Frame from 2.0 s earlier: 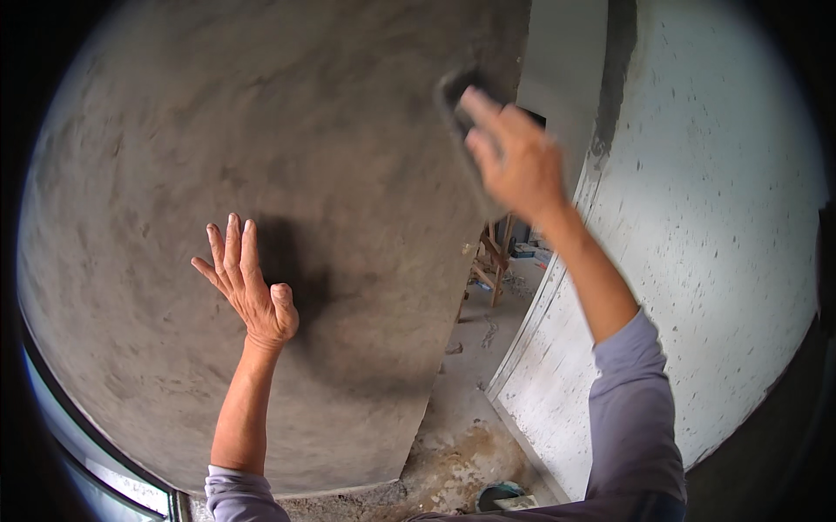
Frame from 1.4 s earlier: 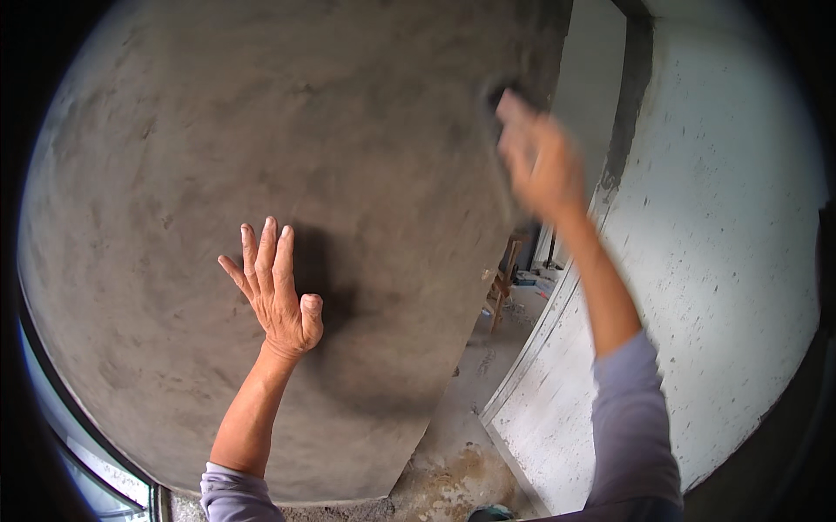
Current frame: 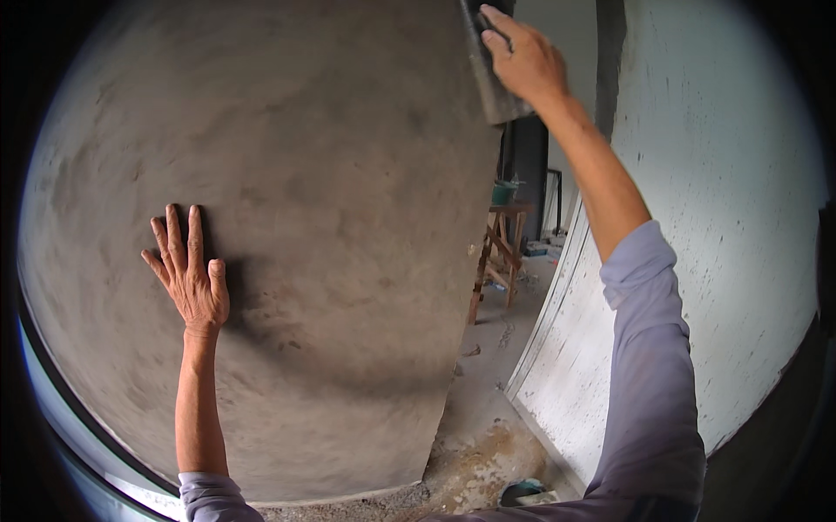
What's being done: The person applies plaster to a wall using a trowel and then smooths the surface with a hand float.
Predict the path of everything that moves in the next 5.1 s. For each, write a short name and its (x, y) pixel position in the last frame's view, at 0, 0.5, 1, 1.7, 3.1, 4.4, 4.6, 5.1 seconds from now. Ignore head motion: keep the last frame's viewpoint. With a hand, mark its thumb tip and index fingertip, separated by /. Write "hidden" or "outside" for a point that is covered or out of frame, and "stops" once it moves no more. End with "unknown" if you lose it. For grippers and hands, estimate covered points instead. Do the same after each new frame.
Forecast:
black rectangular plastering float: (496, 55) (517, 160) (468, 281) (515, 172) (473, 173) outside outside outside
left hand: (221, 257)/(190, 208) (201, 253)/(175, 209) (195, 254)/(162, 210) (196, 257)/(168, 213) (208, 245)/(187, 202) outside outside outside
right hand: (485, 39)/(483, 18) (542, 134)/(530, 121) (466, 243)/(457, 230) (511, 175)/(529, 140) (461, 198)/(468, 164) outside outside outside

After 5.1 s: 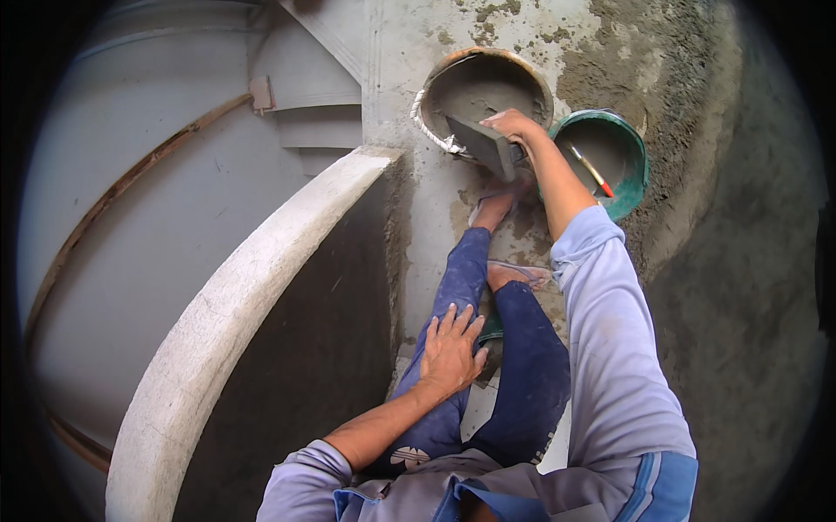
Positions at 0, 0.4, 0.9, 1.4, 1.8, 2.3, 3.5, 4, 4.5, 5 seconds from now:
black rectangular plastering float: (485, 146) (596, 281) hidden hidden hidden hidden hidden hidden hidden hidden
left hand: (484, 352)/(481, 318) (473, 331)/(476, 299) unknown
right hand: (480, 123)/(478, 126) (641, 275)/(619, 254) unknown

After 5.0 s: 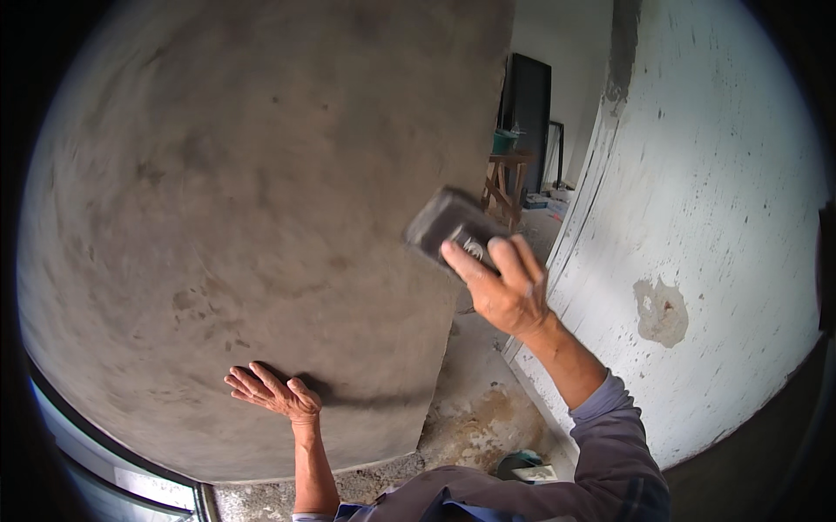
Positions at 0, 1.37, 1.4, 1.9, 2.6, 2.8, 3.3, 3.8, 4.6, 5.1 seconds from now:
black rectangular plastering float: (470, 244) (492, 145) (493, 148) (483, 237) (480, 232) (505, 111) (488, 150) (433, 183) (400, 258) (411, 161)
right hand: (466, 254)/(446, 233) (494, 153)/(474, 111) (491, 174)/(472, 134) (483, 224)/(464, 192) (482, 228)/(455, 203) (501, 125)/(483, 88) (484, 158)/(462, 121) (458, 166)/(420, 131) (418, 239)/(374, 220) (427, 168)/(390, 138)

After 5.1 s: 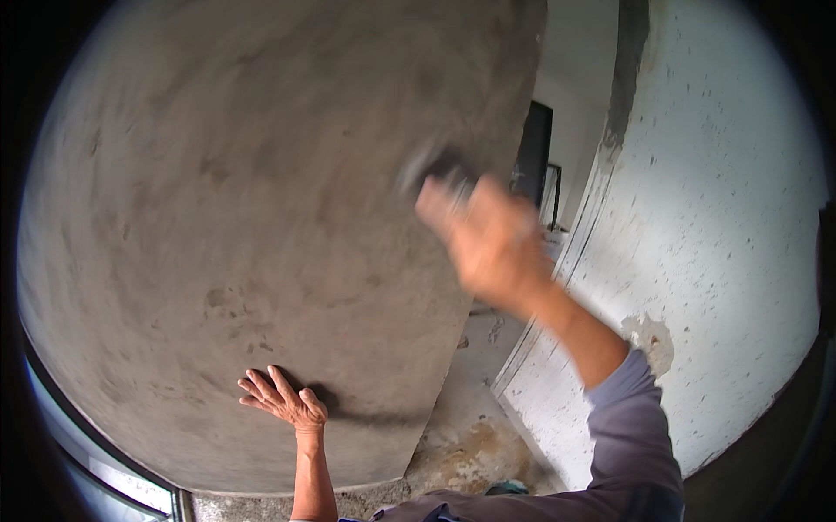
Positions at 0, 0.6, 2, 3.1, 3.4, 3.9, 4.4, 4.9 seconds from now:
black rectangular plastering float: (457, 204) (492, 322) (490, 466) outside outside outside outside outside
left hand: (309, 389)/(271, 363) (302, 382)/(263, 361) outside outside outside outside outside outside
right hand: (469, 210)/(443, 183) (505, 328)/(500, 297) (486, 451)/(476, 459) outside outside outside outside outside

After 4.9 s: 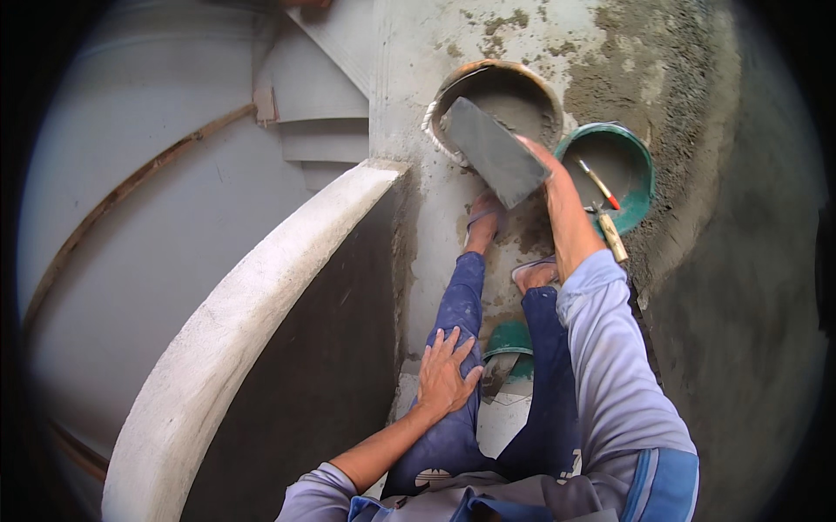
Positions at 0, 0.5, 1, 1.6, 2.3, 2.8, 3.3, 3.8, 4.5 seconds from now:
black rectangular plastering float: (496, 151) outside hidden hidden hidden hidden hidden hidden hidden
left hand: (479, 371)/(470, 339) (489, 284)/(511, 260) unknown

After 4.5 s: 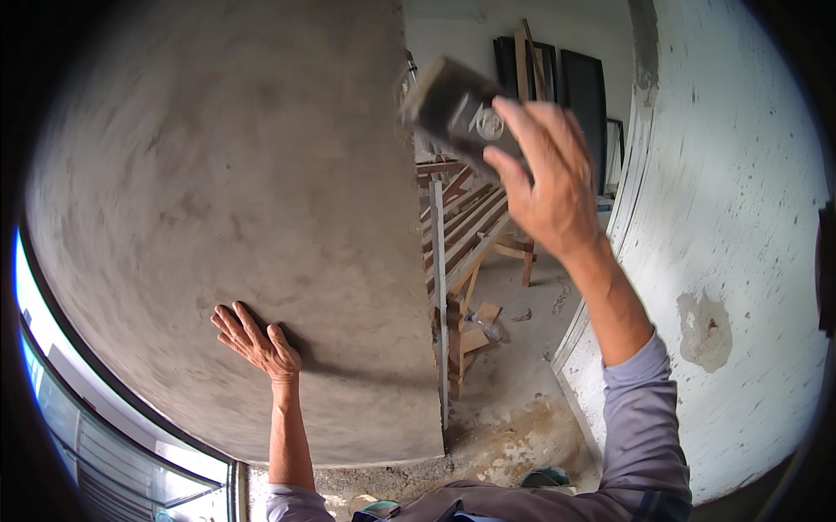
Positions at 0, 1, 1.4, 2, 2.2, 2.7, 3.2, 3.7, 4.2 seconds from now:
black rectangular plastering float: (475, 123) (419, 267) (456, 91) (469, 176) (413, 51) (416, 82) (512, 163) (462, 338) (435, 86)
right hand: (493, 154)/(501, 103) (424, 271)/(411, 245) (470, 55)/(467, 38) (480, 193)/(498, 140) (431, 62)/(423, 11) (436, 127)/(425, 84) (520, 137)/(520, 116) (467, 302)/(474, 273) (427, 87)/(422, 41)

